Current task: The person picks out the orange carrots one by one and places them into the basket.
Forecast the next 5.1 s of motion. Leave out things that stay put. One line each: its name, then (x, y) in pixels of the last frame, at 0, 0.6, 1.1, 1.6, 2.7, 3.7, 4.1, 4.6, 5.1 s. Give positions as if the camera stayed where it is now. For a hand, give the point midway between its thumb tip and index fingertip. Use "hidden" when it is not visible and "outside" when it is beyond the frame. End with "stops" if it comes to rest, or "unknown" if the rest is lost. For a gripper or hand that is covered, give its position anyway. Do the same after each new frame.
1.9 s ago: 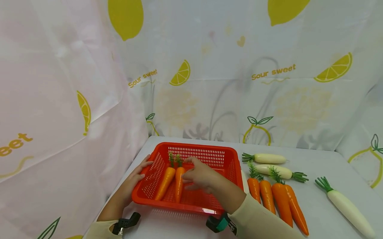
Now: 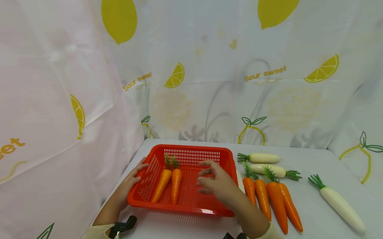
right hand: (195, 171) (205, 169) (219, 169) (235, 166) (250, 180) (275, 183) (283, 188) (286, 195) (284, 200)

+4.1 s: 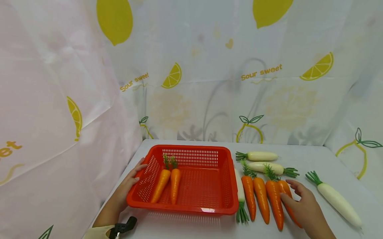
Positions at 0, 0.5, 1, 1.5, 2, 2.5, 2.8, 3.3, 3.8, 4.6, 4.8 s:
orange carrot: (288, 201) (288, 201) (289, 202) (288, 202) (287, 201) (288, 198) (288, 197) (288, 194) (284, 191) (282, 189) (278, 191)
right hand: (281, 185) (284, 192) (283, 197) (282, 197) (283, 197) (284, 194) (284, 190) (285, 185) (283, 183) (281, 183) (278, 183)

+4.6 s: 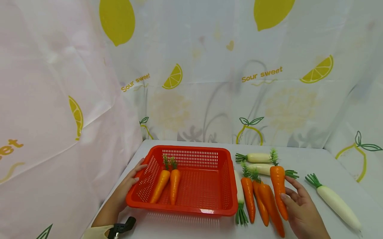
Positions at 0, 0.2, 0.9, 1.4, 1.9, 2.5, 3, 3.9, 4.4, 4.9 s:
orange carrot: (279, 189) (276, 191) (261, 191) (257, 191) (247, 186) (239, 183) (229, 182) (213, 177) (204, 176) (198, 174)
right hand: (281, 185) (277, 185) (263, 185) (258, 182) (247, 179) (240, 174) (230, 173) (213, 169) (202, 167) (196, 166)

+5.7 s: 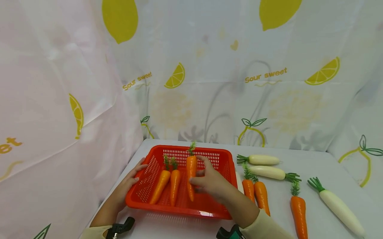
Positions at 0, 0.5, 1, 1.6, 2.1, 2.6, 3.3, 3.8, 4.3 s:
orange carrot: (191, 175) (190, 177) (189, 174) (189, 187) stops
right hand: (189, 166) (187, 169) (187, 169) (188, 173) (190, 170) (192, 166) (198, 166) (204, 165) (210, 169)

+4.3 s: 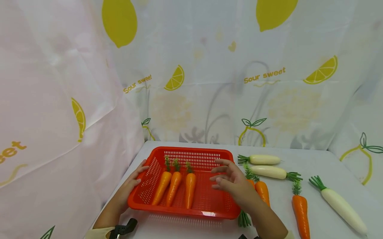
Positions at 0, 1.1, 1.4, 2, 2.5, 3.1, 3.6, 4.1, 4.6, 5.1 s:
right hand: (211, 169) (240, 171) (244, 177) (251, 184) (256, 189) (264, 192) (274, 192) (287, 192) (298, 201) (300, 208)

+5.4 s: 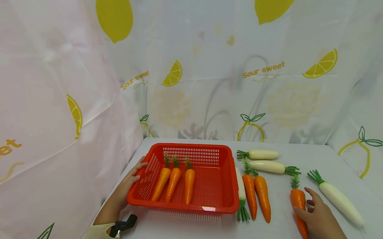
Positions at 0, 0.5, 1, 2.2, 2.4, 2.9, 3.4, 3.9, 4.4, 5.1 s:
large orange carrot: (299, 211) (300, 211) (296, 209) (282, 205) (278, 204) (270, 202) (263, 196) (257, 188) (250, 182) (234, 177)
right hand: (296, 201) (295, 203) (293, 200) (280, 193) (277, 192) (271, 188) (264, 182) (256, 176) (249, 169) (235, 165)

